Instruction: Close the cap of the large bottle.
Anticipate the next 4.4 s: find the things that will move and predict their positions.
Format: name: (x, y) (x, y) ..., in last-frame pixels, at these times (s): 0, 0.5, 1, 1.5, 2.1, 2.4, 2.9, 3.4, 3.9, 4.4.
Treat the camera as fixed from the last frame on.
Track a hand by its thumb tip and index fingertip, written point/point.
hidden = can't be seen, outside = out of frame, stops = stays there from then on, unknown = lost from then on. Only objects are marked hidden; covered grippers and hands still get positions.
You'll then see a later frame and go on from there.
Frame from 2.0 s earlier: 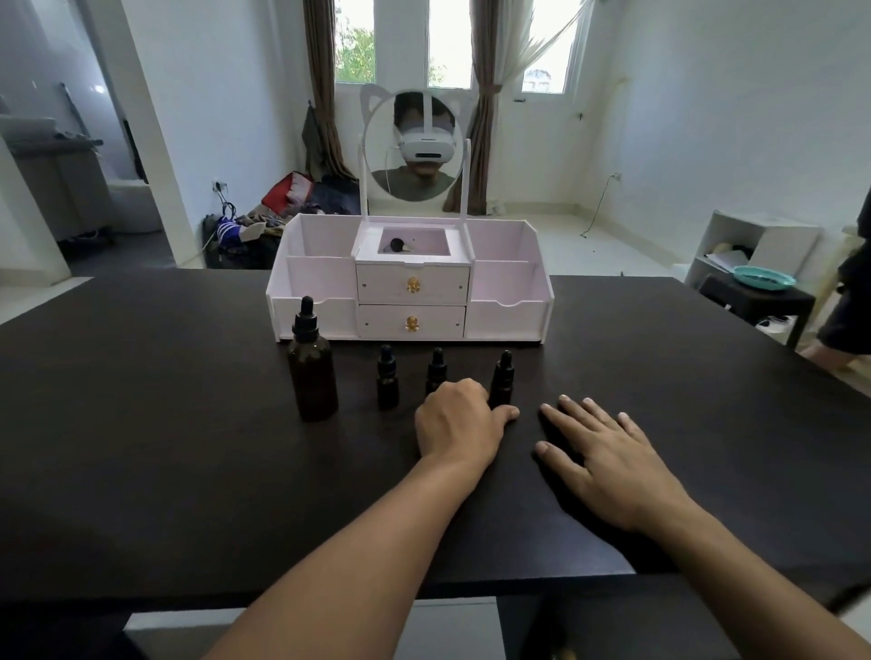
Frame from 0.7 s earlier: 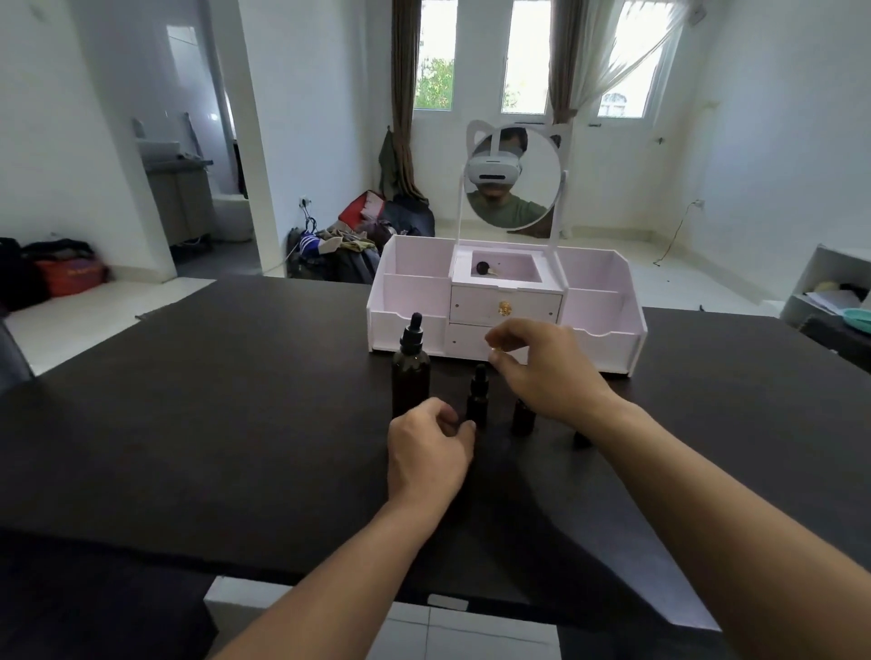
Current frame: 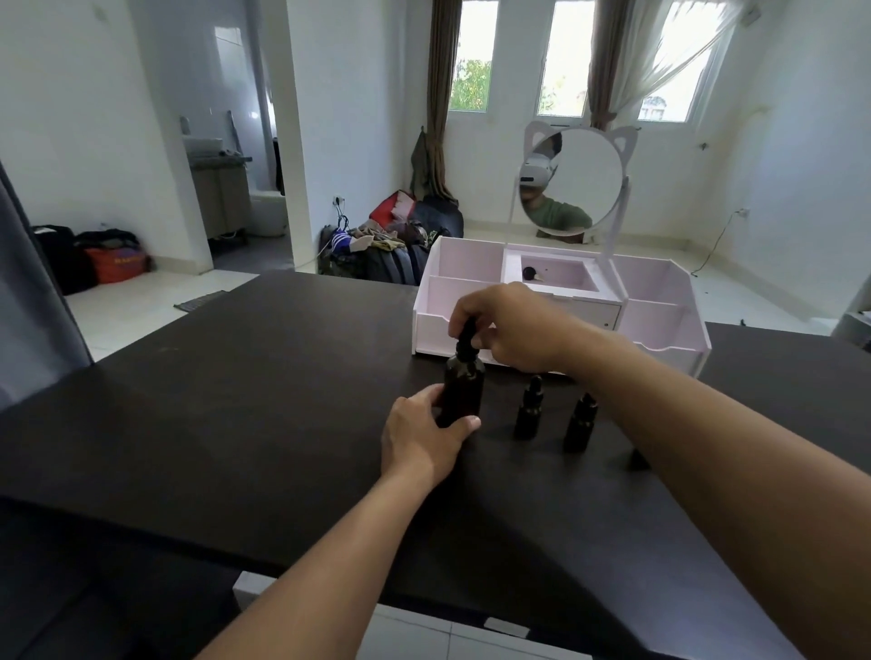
right hand: (485, 341)/(453, 339) (453, 346)/(457, 326) (454, 343)/(470, 341) (466, 344)/(457, 332) (452, 342)/(457, 336) (451, 344)/(458, 337) (467, 351)/(448, 344) stops

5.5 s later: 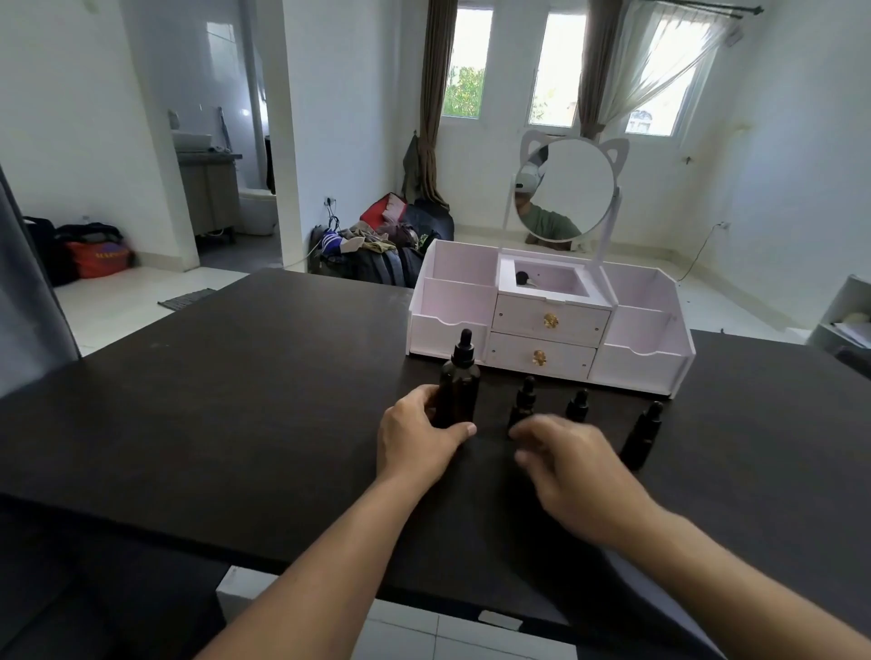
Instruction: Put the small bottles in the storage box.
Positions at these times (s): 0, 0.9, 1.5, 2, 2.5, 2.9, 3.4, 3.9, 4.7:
large amber dropper bottle: (459, 386) (468, 339) stops
small dark dropper bottle: (641, 438) (641, 438) (641, 438) (641, 438) (637, 362) (589, 267) (582, 280) stops
small dark dropper bottle: (576, 411) (576, 411) (576, 411) (576, 411) (576, 411) (576, 411) (576, 411) (576, 411) (570, 383)
left hand: (473, 424)/(447, 389) (476, 369)/(455, 356) (478, 387)/(444, 367) (494, 419)/(457, 380) stops
right hand: (513, 456)/(500, 427) (516, 500)/(499, 439) (532, 486)/(521, 467) (627, 414)/(648, 378) (635, 357)/(635, 339) (603, 262)/(590, 249) (587, 289)/(569, 263) (596, 290)/(582, 244) (575, 370)/(564, 361)

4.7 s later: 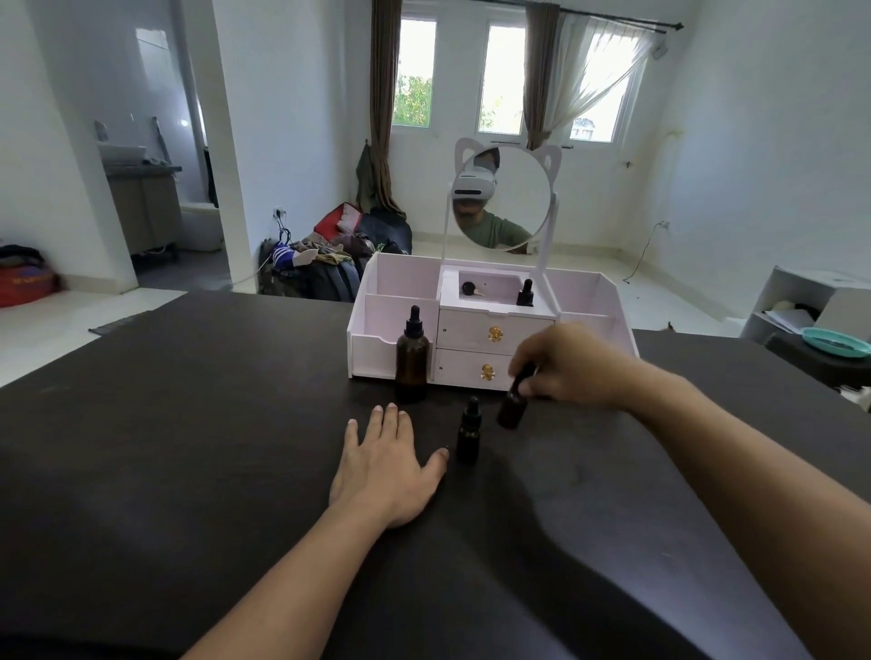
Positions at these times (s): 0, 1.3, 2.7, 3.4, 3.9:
small dark dropper bottle: (516, 400) (496, 292) stops
small dark dropper bottle: (468, 431) (468, 431) (481, 258) (467, 286) (465, 289)
left hand: (443, 443)/(404, 402) (443, 443)/(404, 402) (423, 440)/(403, 402) stops
right hand: (519, 387)/(507, 378) (508, 293)/(487, 257) (489, 249)/(481, 238) (466, 289)/(463, 266) (489, 284)/(488, 263)

